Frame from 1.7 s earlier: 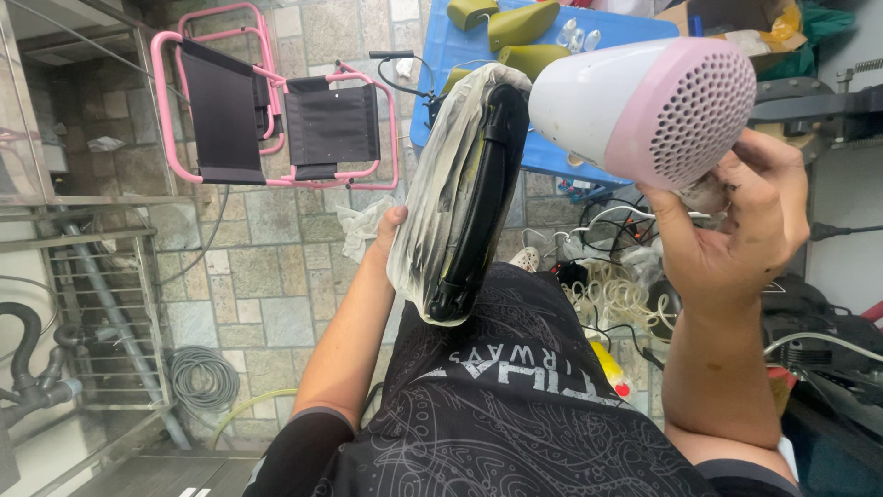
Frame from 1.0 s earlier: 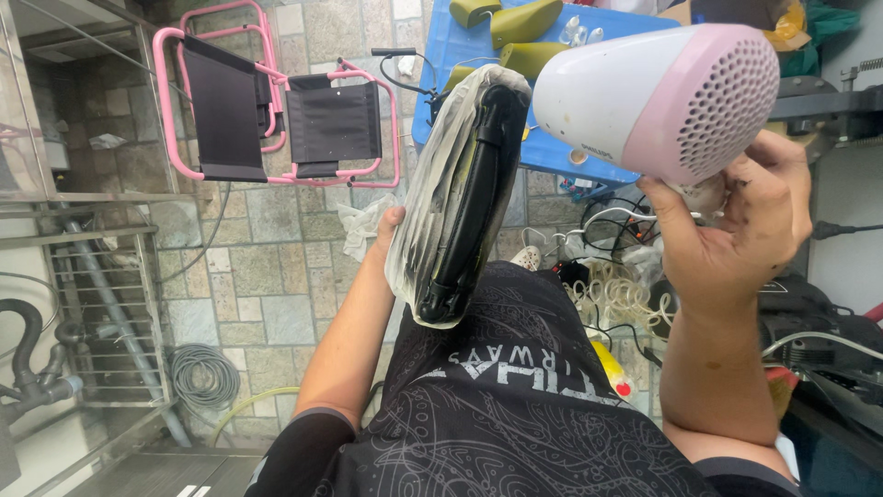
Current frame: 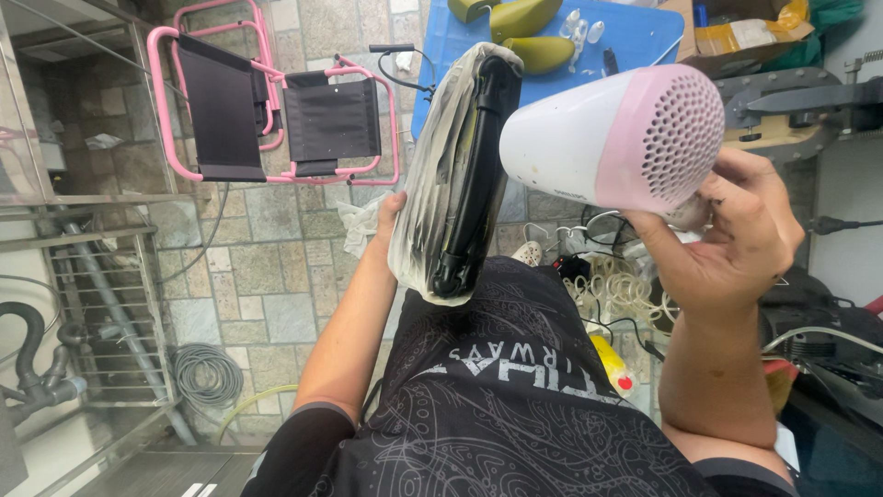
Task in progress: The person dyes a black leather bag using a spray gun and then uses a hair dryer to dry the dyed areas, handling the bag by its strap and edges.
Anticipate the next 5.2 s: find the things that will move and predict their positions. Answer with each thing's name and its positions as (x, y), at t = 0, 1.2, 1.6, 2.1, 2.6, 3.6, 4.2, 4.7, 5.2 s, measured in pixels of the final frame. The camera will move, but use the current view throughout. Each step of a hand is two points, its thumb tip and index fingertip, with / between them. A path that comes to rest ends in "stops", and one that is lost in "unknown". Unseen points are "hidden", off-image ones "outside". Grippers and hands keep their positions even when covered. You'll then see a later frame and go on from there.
black leather bag wrapped in masking tape: (457, 174) (447, 134) (445, 136) (449, 148) (461, 175) (458, 177) (447, 153) (450, 157) (457, 176)
pink and white hair dryer: (615, 139) (552, 230) (551, 203) (574, 177) (621, 132) (626, 118) (555, 237) (548, 215) (682, 131)
left hand: (400, 194)/(454, 180) (396, 170)/(435, 156) (397, 172)/(434, 156) (400, 180)/(439, 162) (403, 196)/(460, 177) (400, 197)/(459, 181) (394, 182)/(439, 167) (394, 181)/(441, 167) (397, 193)/(456, 179)
right hand: (619, 194)/(685, 168) (604, 255)/(632, 213) (597, 233)/(630, 195) (607, 203)/(655, 178) (626, 186)/(687, 159) (623, 188)/(683, 162) (595, 261)/(634, 221) (587, 259)/(624, 216) (653, 205)/(724, 185)

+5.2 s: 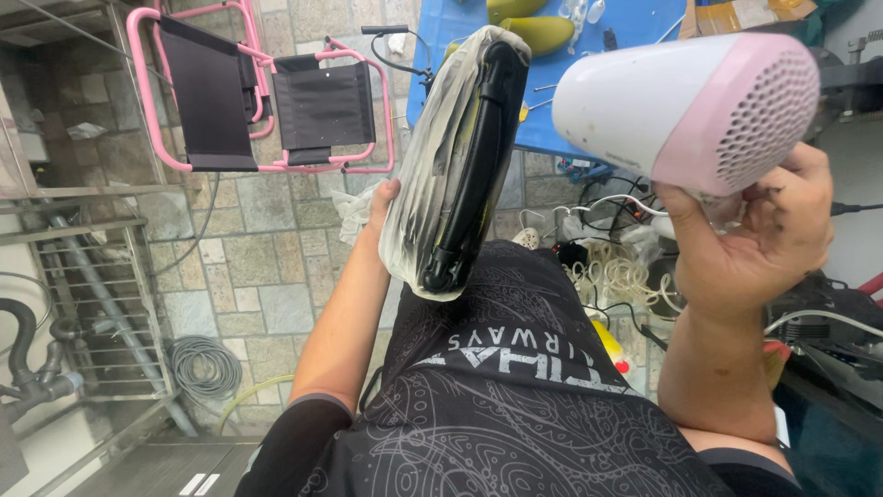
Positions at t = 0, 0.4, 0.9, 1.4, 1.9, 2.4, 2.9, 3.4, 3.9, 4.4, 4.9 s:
black leather bag wrapped in masking tape: (455, 163) (461, 176) (455, 166) (445, 139) (454, 166) (451, 201) (451, 205) (445, 177) (444, 117) (454, 122) (456, 127)
pink and white hair dryer: (688, 112) (745, 76) (610, 158) (538, 215) (610, 137) (720, 104) (773, 174) (747, 196) (676, 236) (663, 203) (663, 226)
left hand: (394, 181)/(454, 166) (394, 189)/(460, 169) (395, 181)/(454, 165) (387, 170)/(435, 153) (392, 183)/(454, 165) (402, 188)/(471, 180) (406, 181)/(476, 176) (401, 164)/(471, 158) (389, 140)/(447, 126) (398, 147)/(443, 130) (399, 152)/(446, 135)
right hand: (658, 190)/(732, 169) (689, 169)/(769, 148) (628, 201)/(688, 171) (581, 235)/(628, 202) (623, 183)/(690, 162) (683, 173)/(767, 146) (717, 196)/(806, 151) (725, 210)/(840, 151) (694, 227)/(770, 208) (670, 212)/(743, 207) (670, 223)/(734, 205)

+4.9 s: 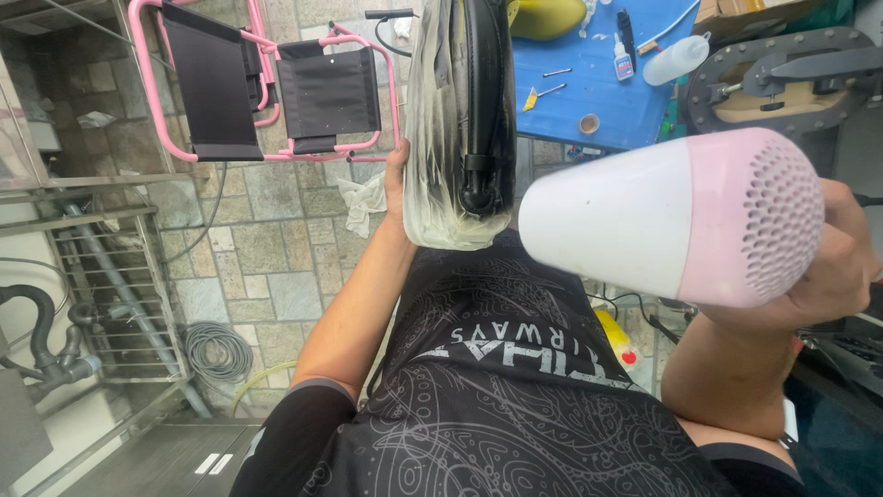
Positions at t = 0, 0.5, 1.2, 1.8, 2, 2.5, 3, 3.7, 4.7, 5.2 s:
black leather bag wrapped in masking tape: (461, 115) (462, 121) (469, 128) (479, 163) (478, 181) (487, 146) (486, 126) (457, 162) (399, 162) (438, 230)
pink and white hair dryer: (676, 220) (708, 206) (749, 213) (784, 119) (803, 102) (689, 175) (617, 230) (722, 26) (543, 65) (497, 51)
left hand: (402, 141)/(451, 123) (402, 147)/(451, 131) (408, 155)/(459, 140) (408, 180)/(479, 158) (409, 182)/(485, 154) (416, 163)/(484, 147) (425, 146)/(478, 132) (391, 178)/(455, 164) (330, 177)/(404, 160) (386, 212)/(439, 214)
right hand: (683, 216)/(753, 197) (675, 204)/(765, 178) (698, 182)/(778, 150) (716, 166)/(793, 134) (730, 157)/(801, 136) (678, 178)/(740, 163) (650, 214)/(700, 196) (697, 92)/(751, 68) (528, 113)/(536, 77) (518, 109)/(485, 123)

